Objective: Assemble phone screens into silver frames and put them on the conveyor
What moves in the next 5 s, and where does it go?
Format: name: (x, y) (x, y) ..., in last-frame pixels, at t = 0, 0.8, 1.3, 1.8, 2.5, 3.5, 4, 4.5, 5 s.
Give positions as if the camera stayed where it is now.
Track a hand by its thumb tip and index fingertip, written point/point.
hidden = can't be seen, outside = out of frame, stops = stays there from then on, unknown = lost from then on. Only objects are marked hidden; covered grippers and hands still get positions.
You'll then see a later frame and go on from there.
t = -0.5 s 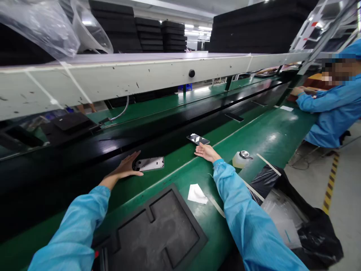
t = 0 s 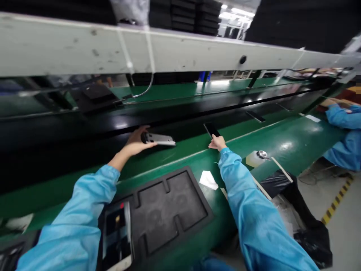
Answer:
assembled black-screen phone: (212, 131) (227, 138) stops
silver phone frame: (159, 139) outside outside (169, 254) (168, 262) (113, 257) (142, 231) (146, 240) (141, 248)
phone screen panel: (117, 235) (138, 228) (152, 229) (169, 197) (184, 196) outside (157, 254) (142, 258) (139, 265)
left hand: (147, 128)/(144, 127) outside/(61, 250) outside/(146, 233) (142, 256)/(153, 200) (122, 231)/(171, 185) (8, 258)/(82, 190) unknown
right hand: (208, 134)/(209, 137) (128, 235)/(142, 193) (164, 224)/(163, 201) (225, 180)/(226, 186) (205, 208)/(192, 205) outside outside/(164, 232) outside/(149, 233) outside/(142, 232)

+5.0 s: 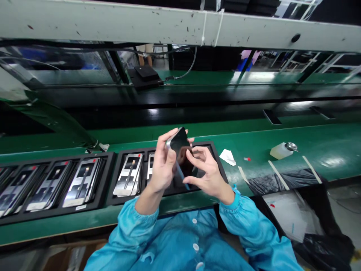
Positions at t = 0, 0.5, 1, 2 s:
silver phone frame: (180, 158) (202, 179) (211, 184) (192, 150)
phone screen panel: (184, 157) (202, 179) (211, 184) (192, 150)
left hand: (173, 147)/(176, 132) (188, 149)/(204, 150) (200, 154)/(209, 154) (161, 119)/(184, 118)
right hand: (180, 182)/(179, 155) (216, 148)/(206, 168) (214, 152)/(214, 171) (209, 174)/(208, 189)

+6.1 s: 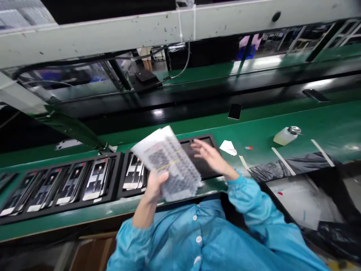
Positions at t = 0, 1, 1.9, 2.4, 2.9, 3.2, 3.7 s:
bundle of bubble-wrapped screens: (166, 162) (187, 148) (177, 146) (158, 144) (181, 149) (185, 137) (171, 149)
bundle of bubble-wrapped screens: (175, 172) (203, 140) stops
left hand: (168, 158)/(171, 157) (190, 135)/(190, 135) (168, 135)/(171, 135) (146, 138)/(154, 132) (164, 145)/(175, 140) (155, 146)/(153, 133) (161, 153)/(168, 140)
right hand: (199, 146)/(193, 139) (192, 150)/(189, 140) (199, 165)/(206, 171) (299, 178)/(298, 187) (198, 157)/(201, 148) (190, 134)/(199, 130) (174, 147)/(169, 134)

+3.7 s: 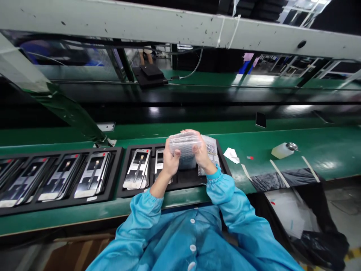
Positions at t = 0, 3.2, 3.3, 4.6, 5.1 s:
left hand: (176, 152)/(178, 139) (213, 153)/(199, 135) (213, 153)/(197, 136) unknown
right hand: (194, 148)/(182, 134) (291, 184)/(294, 183) (255, 167)/(255, 161) (291, 178)/(287, 189) (289, 179)/(294, 182)

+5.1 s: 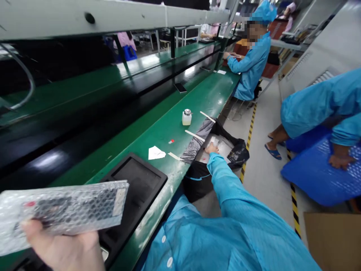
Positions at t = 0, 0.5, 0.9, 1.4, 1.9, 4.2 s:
bundle of bubble-wrapped screens: hidden (74, 206) (125, 183) (108, 205) (99, 209) hidden

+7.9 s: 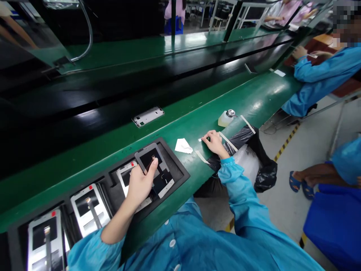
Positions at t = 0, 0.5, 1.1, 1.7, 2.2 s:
phone screen panel: (155, 171) (178, 160) (202, 148) (190, 151) (188, 161)
silver phone frame: (148, 117) (148, 117) (155, 113) outside hidden
right hand: (202, 138)/(203, 141) (195, 142)/(197, 145) (209, 146)/(192, 148) (186, 170)/(179, 158) (185, 193)/(175, 175)

